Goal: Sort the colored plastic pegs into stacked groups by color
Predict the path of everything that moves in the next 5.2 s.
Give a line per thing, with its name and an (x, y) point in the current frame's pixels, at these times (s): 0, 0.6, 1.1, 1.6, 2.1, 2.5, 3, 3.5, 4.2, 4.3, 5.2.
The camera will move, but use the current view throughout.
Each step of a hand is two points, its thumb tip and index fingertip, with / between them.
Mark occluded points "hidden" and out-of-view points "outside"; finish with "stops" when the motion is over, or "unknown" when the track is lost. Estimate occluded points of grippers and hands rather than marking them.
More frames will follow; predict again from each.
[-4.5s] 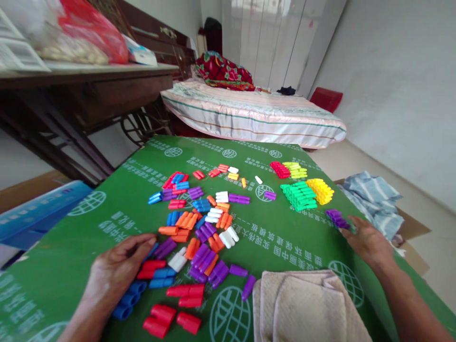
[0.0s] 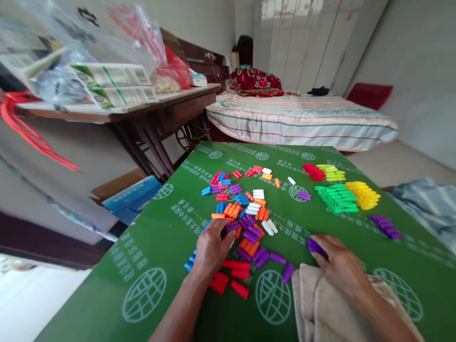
purple peg cluster: (315, 247) (321, 237) (396, 242) (403, 239) (398, 234) (396, 232) (395, 231) (395, 230) (398, 236) stops
right hand: (316, 250)/(310, 239) (322, 243)/(315, 237) (403, 248)/(390, 239) (413, 246)/(402, 232) (397, 239)/(394, 226) (395, 237)/(391, 226) (394, 236)/(389, 225) (394, 235)/(392, 226) (333, 229)/(327, 219) (324, 234)/(317, 224) (266, 261)/(264, 256)

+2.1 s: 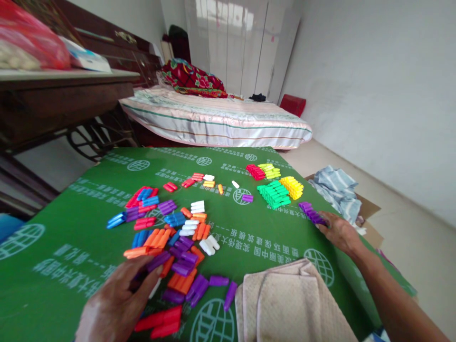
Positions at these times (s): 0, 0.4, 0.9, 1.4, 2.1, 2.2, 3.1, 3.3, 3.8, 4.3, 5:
purple peg cluster: (185, 263) (185, 263) (185, 263) (185, 263) (185, 263) (185, 263) (185, 263) (185, 263) (184, 271) (191, 270) (268, 239)
small purple peg piece: (158, 261) (158, 261) (157, 261) (157, 261) (158, 261) (157, 263) (159, 269) stops
left hand: (156, 274)/(161, 258) (157, 272)/(159, 259) (156, 274)/(158, 258) (156, 272)/(156, 257) (163, 271)/(161, 257) (163, 273)/(160, 258) (163, 276)/(162, 264) (162, 277)/(162, 264) (162, 278)/(162, 266) stops
right hand: (319, 224)/(317, 213) (318, 223)/(315, 214) (317, 223)/(314, 214) (317, 222)/(315, 214) (274, 233)/(269, 223) (266, 241)/(261, 231) (204, 305)/(203, 298) (199, 312)/(195, 302) (186, 292)/(187, 288) (192, 276)/(190, 281) (272, 239)/(271, 233)

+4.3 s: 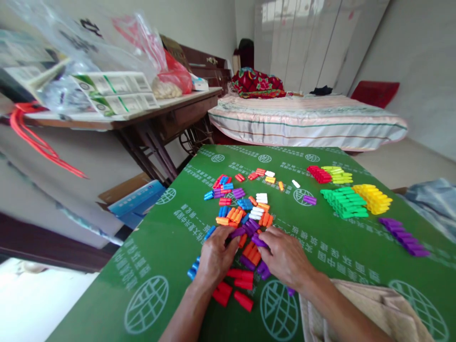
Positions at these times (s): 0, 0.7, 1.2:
purple peg cluster: (259, 240) (332, 240) (340, 245)
right hand: (262, 244)/(259, 248) (340, 241)/(336, 235) (350, 252)/(342, 238)

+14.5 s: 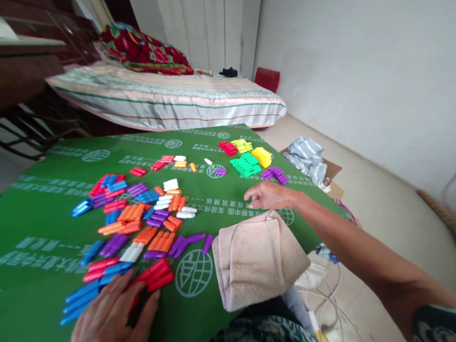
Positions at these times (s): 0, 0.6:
right hand: (251, 209)/(245, 204) (229, 229)/(224, 228)

